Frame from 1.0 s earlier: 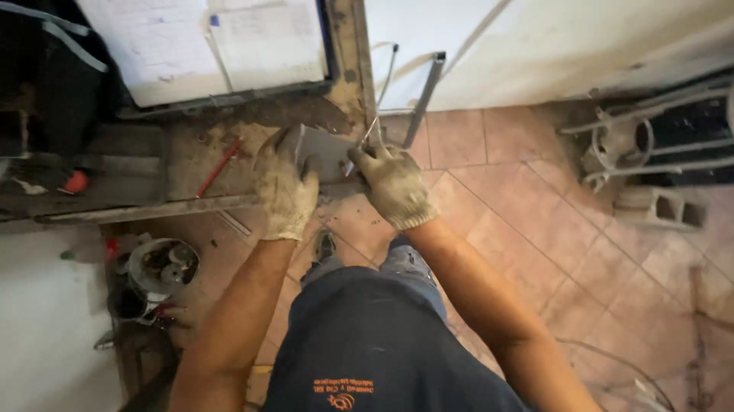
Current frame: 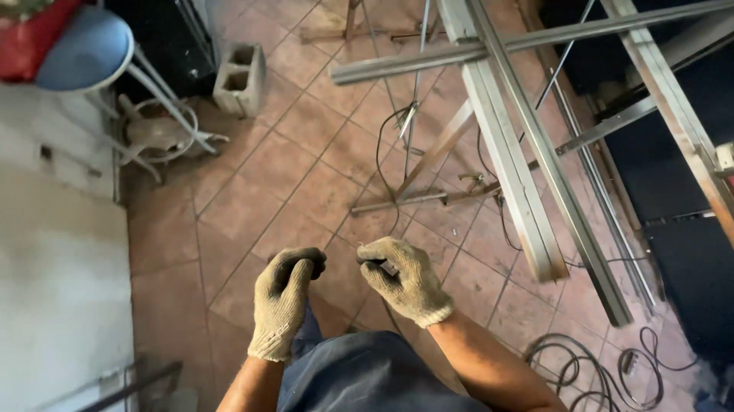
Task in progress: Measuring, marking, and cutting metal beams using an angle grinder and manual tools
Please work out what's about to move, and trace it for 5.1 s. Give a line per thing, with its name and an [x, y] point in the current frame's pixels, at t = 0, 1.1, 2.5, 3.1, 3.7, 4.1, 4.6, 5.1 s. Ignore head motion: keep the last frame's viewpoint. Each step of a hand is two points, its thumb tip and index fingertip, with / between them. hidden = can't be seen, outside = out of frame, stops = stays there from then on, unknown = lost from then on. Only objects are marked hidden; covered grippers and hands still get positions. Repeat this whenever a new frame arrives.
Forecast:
black grinder power cord: hidden [607, 261] [607, 261] [607, 261] [689, 281] [664, 260] [727, 209] [722, 186]
left hand: [304, 256]/[320, 254] [412, 47]/[421, 53] outside outside outside outside outside outside
right hand: [364, 262]/[361, 253] [483, 68]/[490, 66] outside outside outside outside outside outside

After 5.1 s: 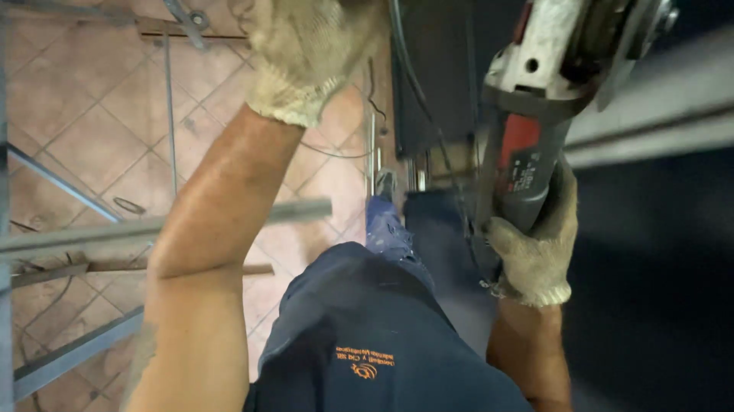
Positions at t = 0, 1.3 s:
angle grinder: [537, 114] [556, 101]
black grinder power cord: [427, 114] [373, 163]
left hand: [439, 29]/outside [407, 37]/[416, 39]
right hand: [486, 227]/[547, 151] [497, 218]/[560, 148]

